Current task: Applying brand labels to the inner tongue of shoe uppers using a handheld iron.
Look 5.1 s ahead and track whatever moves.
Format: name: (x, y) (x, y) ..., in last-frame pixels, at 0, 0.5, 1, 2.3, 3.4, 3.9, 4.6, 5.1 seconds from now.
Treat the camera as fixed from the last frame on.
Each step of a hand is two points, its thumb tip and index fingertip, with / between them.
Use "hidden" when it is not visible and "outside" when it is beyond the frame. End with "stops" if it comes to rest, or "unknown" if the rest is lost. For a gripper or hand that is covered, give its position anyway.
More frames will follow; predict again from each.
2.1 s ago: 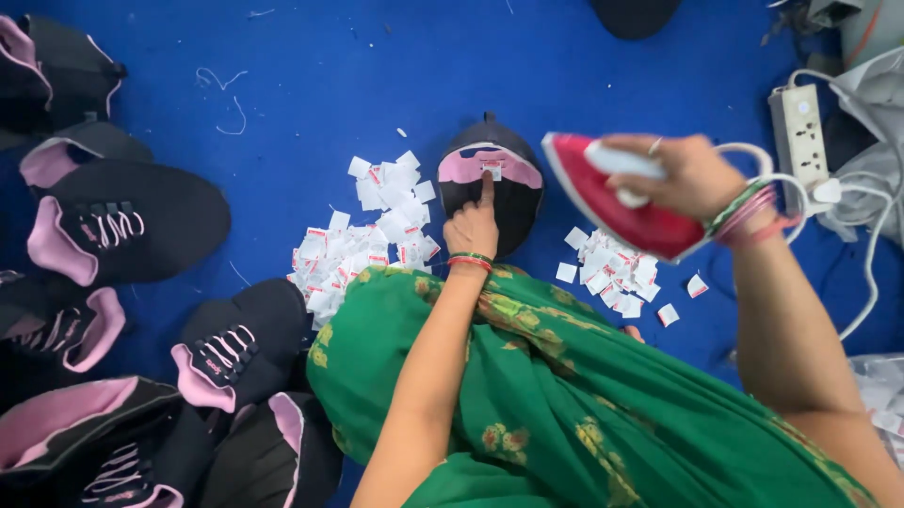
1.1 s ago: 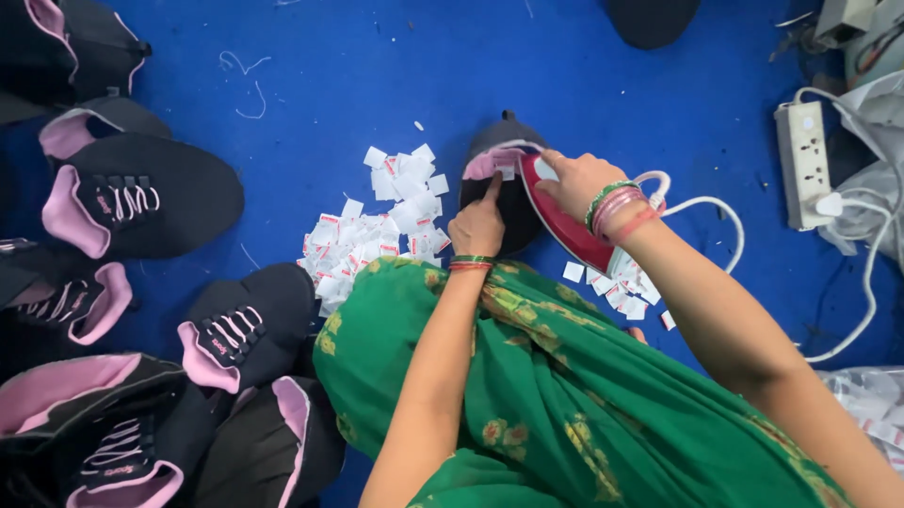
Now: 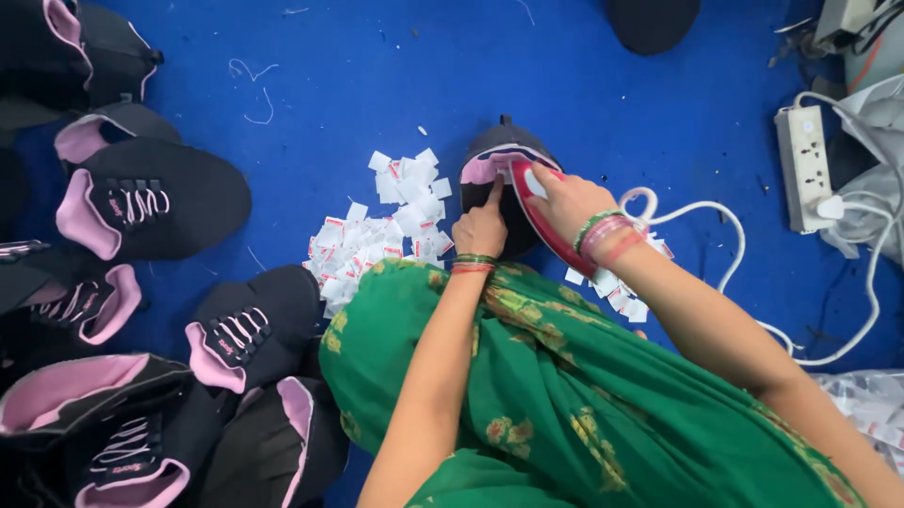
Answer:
red and white iron: (551, 214) (549, 208) (556, 201) (548, 204) (543, 204) (649, 229) (634, 151) (641, 146)
left hand: (494, 213)/(500, 174) (484, 213)/(477, 184) (487, 212)/(479, 172) (480, 213)/(483, 173) (485, 224)/(484, 176) (478, 204)/(489, 172) (508, 201)/(511, 191) (455, 188)/(456, 171)
right hand: (532, 202)/(538, 173) (524, 195)/(524, 166) (531, 202)/(531, 171) (523, 191)/(529, 164) (516, 193)/(520, 165) (609, 195)/(616, 170) (674, 131)/(662, 149) (560, 184)/(591, 140)

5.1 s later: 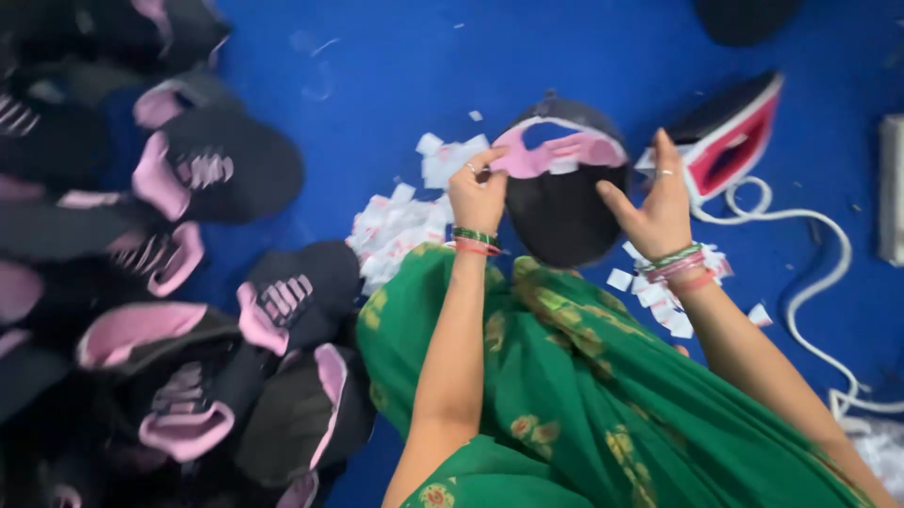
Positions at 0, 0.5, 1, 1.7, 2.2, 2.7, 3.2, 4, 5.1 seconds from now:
black and pink shoe upper: (220, 168) (220, 168) (224, 174) (546, 171) (543, 187) (543, 188) (544, 179) (537, 192) (541, 188)
small white label: hidden hidden hidden hidden hidden (612, 250) (587, 231) (538, 173) (538, 171)
left hand: (503, 174)/(506, 157) (214, 195)/(161, 180) (193, 183)/(177, 172) (477, 177)/(474, 170) (511, 216)/(504, 160) (510, 215)/(503, 164) (531, 204)/(534, 184) (533, 162)/(533, 160) (523, 205)/(532, 168)
right hand: (615, 180)/(656, 136) outside (597, 189)/(583, 183) (586, 188)/(597, 154) (608, 260)/(610, 253) (603, 259)/(613, 244) (597, 228)/(591, 222) (537, 218)/(546, 178) (540, 214)/(542, 168)

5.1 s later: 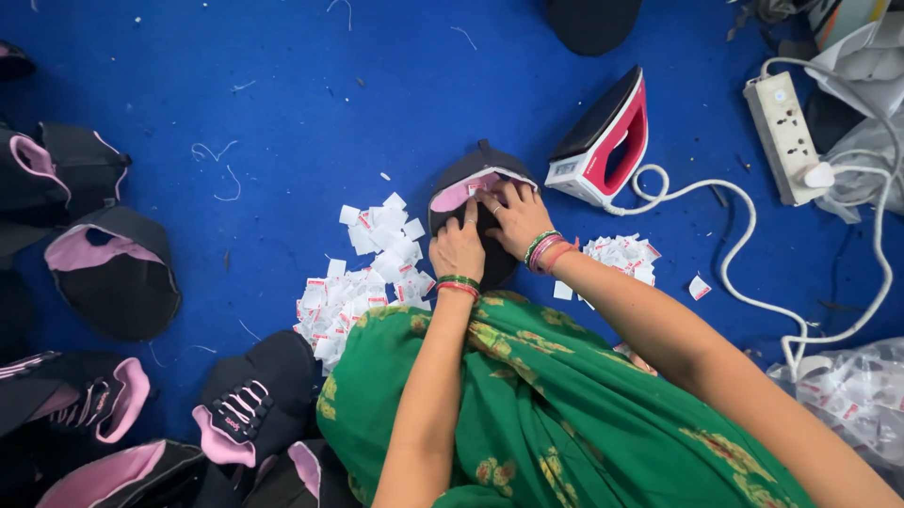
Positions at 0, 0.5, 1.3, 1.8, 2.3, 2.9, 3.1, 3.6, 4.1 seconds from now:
red and white iron: (605, 141) (605, 141) (618, 126) (632, 194) (544, 237) (546, 201) stops
black and pink shoe upper: (482, 212) (483, 211) (490, 199) (492, 193) (494, 191) (501, 194) (502, 190) (497, 188) (493, 194)
small white label: (476, 195) (480, 191) (483, 174) (485, 167) (491, 169) (492, 174) hidden hidden hidden
left hand: (472, 231)/(470, 193) (472, 230)/(472, 191) (475, 214)/(476, 173) (477, 207)/(480, 168) (483, 210)/(486, 172) (488, 210)/(487, 172) (492, 206)/(490, 169) (485, 208)/(483, 166) (465, 214)/(455, 187)
right hand: (490, 235)/(479, 191) (508, 205)/(501, 185) (630, 126)/(653, 114) (619, 140)/(621, 113) (538, 217)/(539, 173) (512, 197)/(515, 160) (513, 188)/(518, 161) (509, 186)/(515, 154) (506, 189)/(512, 153)

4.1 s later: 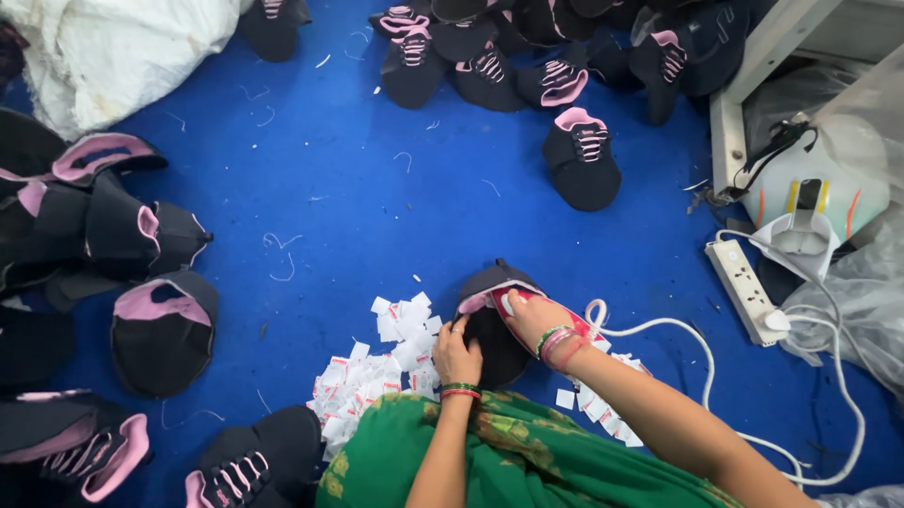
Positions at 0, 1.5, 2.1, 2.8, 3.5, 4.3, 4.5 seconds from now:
red and white iron: (542, 319) (540, 340) (520, 332) (529, 319) (548, 325) (523, 324) (522, 325)
right hand: (509, 320)/(514, 293) (513, 334)/(513, 313) (499, 322)/(503, 303) (500, 295)/(507, 281) (526, 309)/(536, 295) (498, 320)/(506, 303) (499, 321)/(506, 303)

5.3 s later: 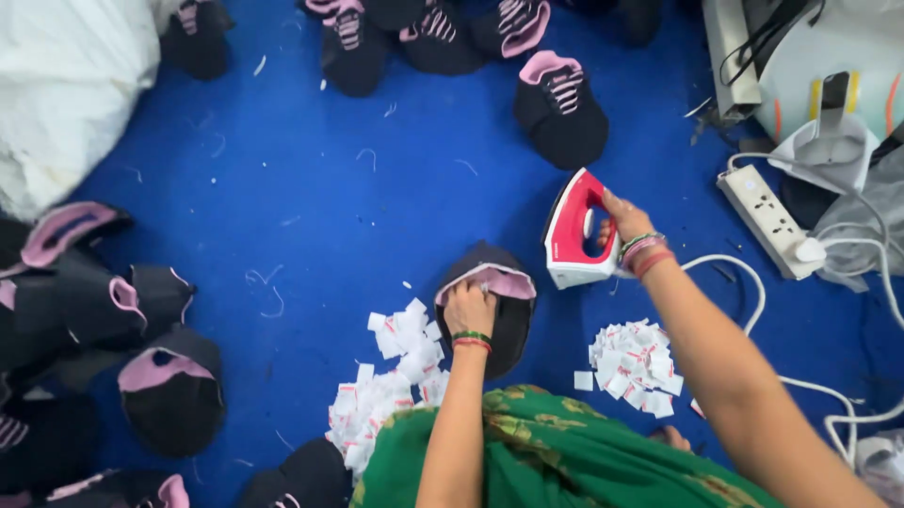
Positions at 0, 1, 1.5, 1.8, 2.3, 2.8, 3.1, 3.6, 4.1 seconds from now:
black and pink shoe upper: (486, 308) (458, 307) hidden hidden hidden hidden hidden hidden hidden
black and pink shoe upper: (297, 480) (297, 480) (297, 480) (339, 429) (403, 353) (470, 288) (484, 297) (485, 302) (487, 310)
left hand: (485, 293)/(478, 284) (423, 331)/(416, 316) unknown
right hand: (605, 193)/(600, 202) (486, 287)/(486, 235) (423, 141)/(413, 132) (451, 274)/(443, 273) (430, 377)/(391, 354) (494, 288)/(484, 275) (503, 297)/(499, 282) (507, 344)/(485, 312) (506, 349)/(486, 292)

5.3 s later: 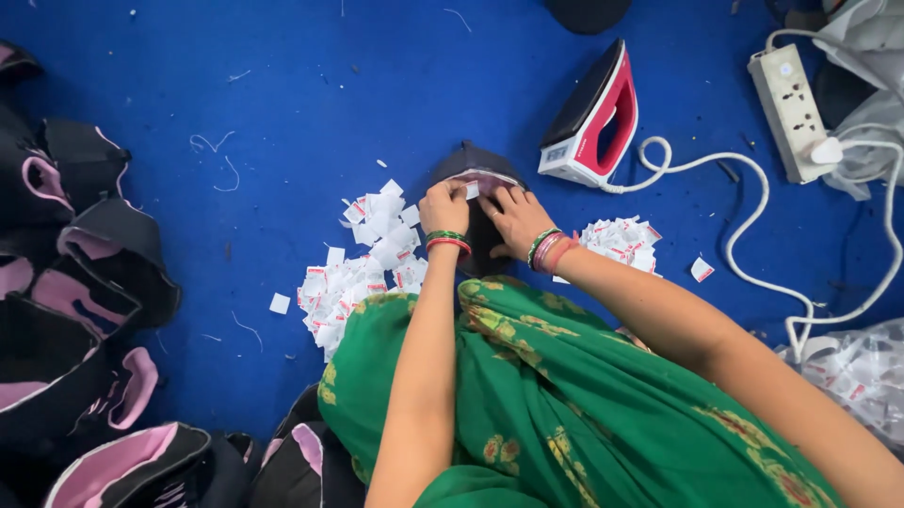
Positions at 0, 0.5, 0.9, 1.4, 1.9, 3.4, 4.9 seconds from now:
left hand: (461, 185)/(459, 183) (461, 192)/(458, 186) (460, 217)/(457, 187) (457, 220)/(456, 187) (465, 225)/(456, 189) stops

